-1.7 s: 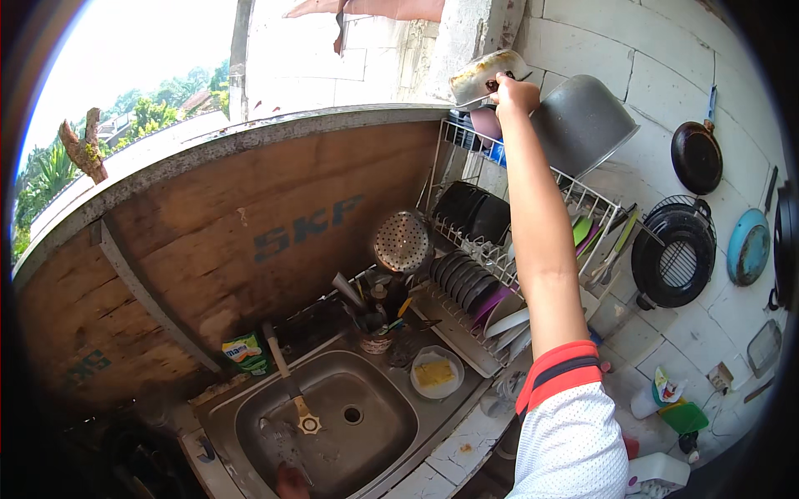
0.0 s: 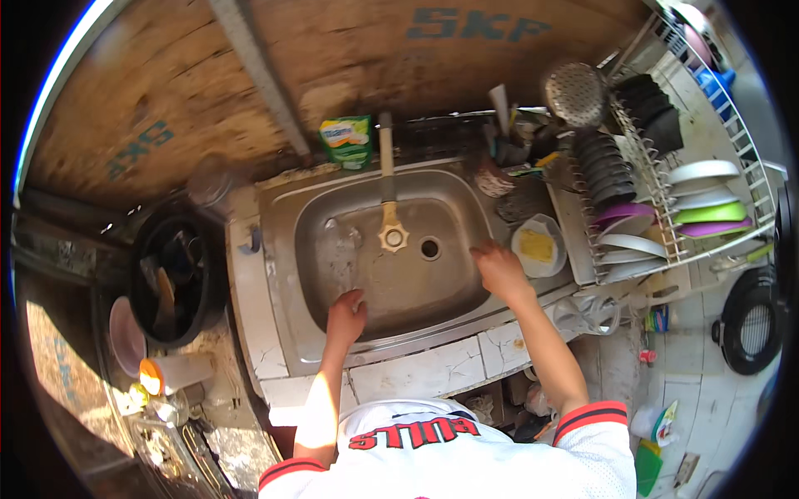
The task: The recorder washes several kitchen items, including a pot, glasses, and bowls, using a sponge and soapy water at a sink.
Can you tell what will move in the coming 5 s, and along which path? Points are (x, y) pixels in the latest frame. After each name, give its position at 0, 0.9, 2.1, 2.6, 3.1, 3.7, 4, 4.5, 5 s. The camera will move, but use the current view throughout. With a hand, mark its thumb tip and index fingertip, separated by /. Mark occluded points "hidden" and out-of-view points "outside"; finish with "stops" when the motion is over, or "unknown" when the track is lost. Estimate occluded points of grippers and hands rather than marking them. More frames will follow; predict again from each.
black-handled metal skimmer: hidden hidden (269, 308) (339, 290) (346, 258) (320, 241) stops
curved blue handle cover: (253, 240) (253, 240) (253, 240) (262, 272) (289, 273) (253, 249) (249, 246) (244, 242) (235, 234)
left hand: (361, 304)/(358, 292) (258, 322)/(254, 311) (306, 366)/(285, 345) (238, 272)/(214, 256) (270, 290)/(269, 280) (246, 269)/(243, 260) (244, 266)/(240, 255) (242, 267)/(237, 249) (236, 259)/(217, 247)
right hand: (472, 264)/(469, 244) (370, 264)/(369, 255) (302, 335)/(300, 335) (347, 314)/(342, 314) (359, 292)/(358, 274) (244, 260)/(244, 243) (242, 259)/(242, 244) (233, 249)/(241, 246) (222, 221)/(225, 231)

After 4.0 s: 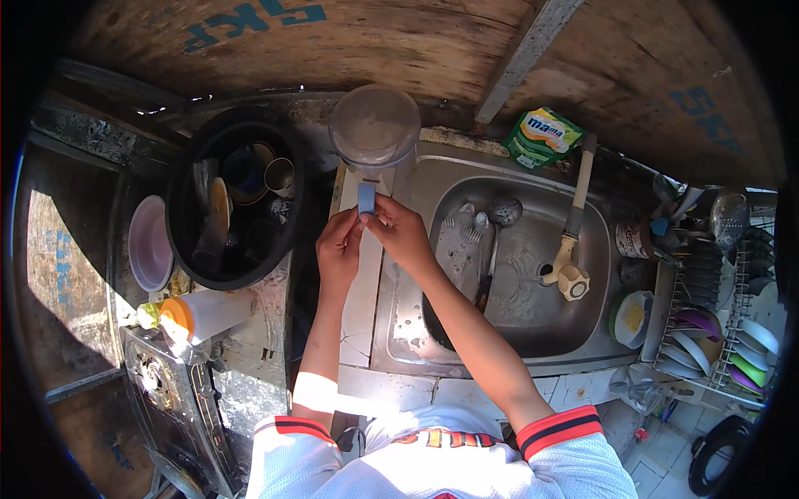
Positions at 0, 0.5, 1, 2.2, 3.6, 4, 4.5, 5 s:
curved blue handle cover: (367, 197) (362, 191) (367, 183) (425, 206) (407, 204) (426, 203) (436, 196) (481, 238)
clear plastic blender jug: (375, 135) (375, 135) (386, 138) (345, 202) (341, 189) (340, 186) (346, 185) (340, 185)
left hand: (360, 225)/(359, 210) (354, 224)/(356, 199) (364, 222)/(344, 198) (413, 227)/(415, 200) (380, 199)/(417, 159) (391, 196)/(422, 162) (397, 194)/(421, 160) (390, 193)/(419, 161)
right hand: (363, 217)/(366, 196) (358, 202)/(366, 199) (374, 169)/(366, 181) (439, 205)/(422, 211) (403, 221)/(406, 192) (416, 219)/(418, 192) (433, 210)/(424, 185) (485, 204)/(470, 191)

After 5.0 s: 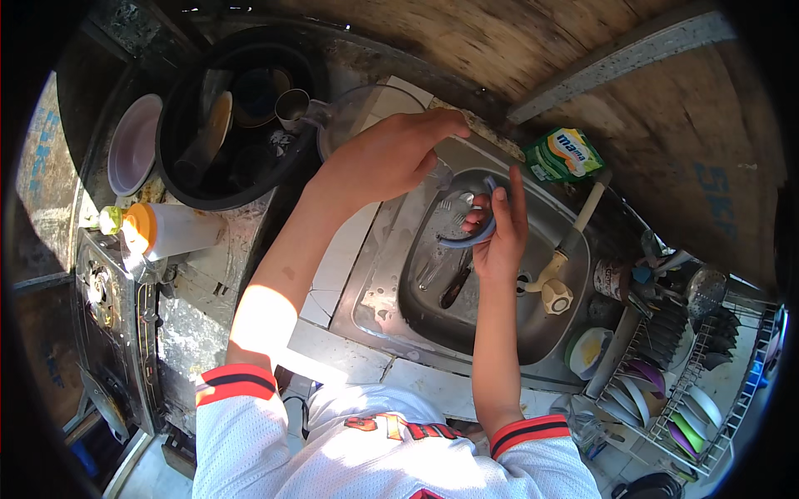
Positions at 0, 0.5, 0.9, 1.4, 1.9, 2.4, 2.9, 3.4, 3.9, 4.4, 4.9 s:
curved blue handle cover: (481, 230) (480, 227) (472, 202) (439, 248) (467, 225) (449, 161) (444, 159) (446, 158) (442, 157) (447, 157) (440, 157)
left hand: (423, 152)/(465, 130) (424, 146)/(461, 139) (430, 140)/(450, 131) (424, 249)/(421, 250) (405, 233)/(394, 218) (405, 186)/(397, 179) (410, 184)/(399, 180) (412, 184)/(399, 182) stops
right hand: (503, 196)/(491, 180) (496, 201)/(486, 181) (509, 198)/(499, 166) (469, 257)/(470, 229) (467, 249)/(480, 214) (452, 182)/(464, 152) (451, 181)/(460, 151) (451, 180)/(462, 149) (449, 177)/(458, 148) (447, 177)/(462, 148) (439, 173)/(448, 153)

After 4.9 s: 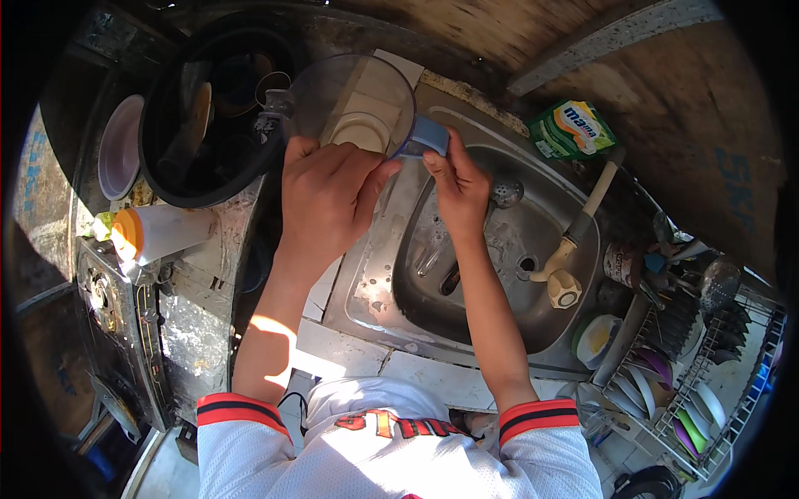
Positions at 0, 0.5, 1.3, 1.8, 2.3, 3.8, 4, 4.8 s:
curved blue handle cover: (428, 135) (427, 133) (407, 37) hidden hidden hidden hidden hidden
clear plastic blender jug: (352, 107) (352, 107) (449, 106) (412, 40) (420, 52) stops
white patterned mug: (273, 91) (273, 91) (273, 91) (273, 91) (273, 91) (433, 305) (501, 280) (523, 234)
left hand: (392, 165)/(376, 171) (390, 164)/(378, 165) (350, 75)/(355, 82) (362, 65)/(372, 75) (340, 69)/(355, 70) (419, 324)/(425, 257) (284, 157)/(283, 140) (254, 125)/(262, 114)
right hand: (427, 153)/(437, 130) (424, 150)/(434, 125) (504, 174)/(540, 84) (395, 64)/(492, 4) (392, 67)/(491, 24) (436, 319)/(485, 263) (496, 280)/(529, 263) (483, 292)/(514, 277)

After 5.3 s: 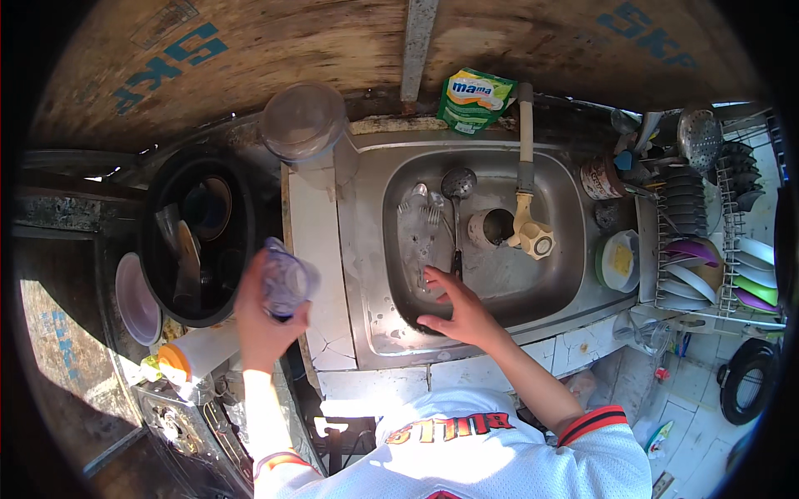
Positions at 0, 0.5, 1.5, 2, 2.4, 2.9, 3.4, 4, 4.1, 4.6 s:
translucent purple cup: (287, 282) (490, 283) (492, 232) stops
frosted plastic tumbler: (187, 287) (187, 287) (187, 287) (184, 282) (180, 301) (491, 279) (492, 268) (479, 242) stops
left hand: (304, 308)/(269, 257) (250, 273)/(240, 253) (229, 254)/(231, 254) (198, 290)/(176, 288) (211, 321)/(175, 281) (332, 266)/(287, 216) (262, 291)/(221, 267) (194, 273)/(178, 263) (173, 260)/(157, 255) (184, 235)/(164, 236)
right hand: (426, 318)/(430, 273) (480, 307)/(500, 261) (481, 262)/(487, 257) (486, 277)/(495, 264) (432, 313)/(434, 274) (478, 303)/(497, 255) (479, 283)/(503, 254) (500, 288)/(515, 264) (505, 293)/(514, 271) (519, 296)/(526, 275)

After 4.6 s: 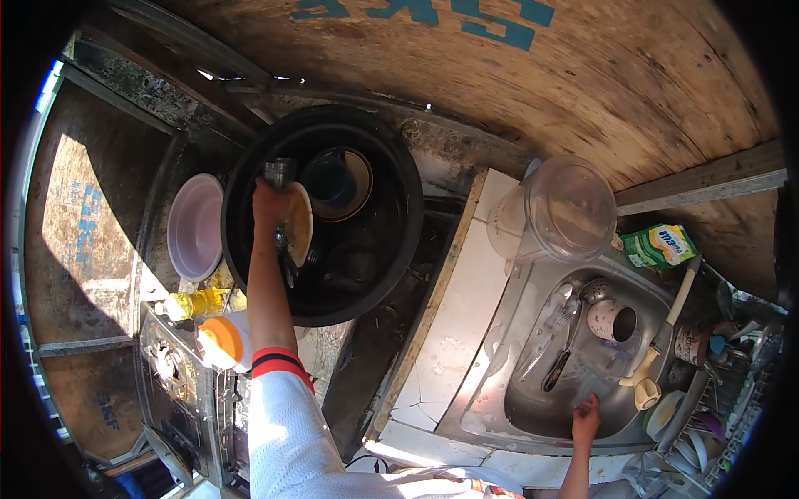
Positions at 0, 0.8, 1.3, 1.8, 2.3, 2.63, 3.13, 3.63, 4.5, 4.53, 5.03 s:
clear ribbed drinking glass: (278, 176) (514, 404) (576, 390) (570, 357) (579, 360) (589, 354) (580, 368) stops
metal spoon: hidden hidden hidden hidden hidden hidden (278, 260) (280, 263) (551, 351) (548, 350) hidden
left hand: (290, 193)/(264, 180) (520, 428)/(545, 381) (567, 420)/(587, 380) (582, 387)/(581, 350) (556, 355)/(556, 335) (308, 263)/(311, 255) (275, 250)/(274, 256) (283, 258)/(277, 262) (535, 385)/(532, 378) (541, 383)/(537, 374) (261, 209)/(265, 217)
right hand: (577, 408)/(592, 393) (542, 448)/(587, 406) (562, 412)/(595, 386) (565, 388)/(593, 360) (570, 379)/(611, 362) (584, 380)/(622, 366) (596, 399)/(622, 383) (599, 398)/(621, 380) (595, 411)/(614, 395) (597, 413)/(616, 398) (599, 404)/(614, 388)

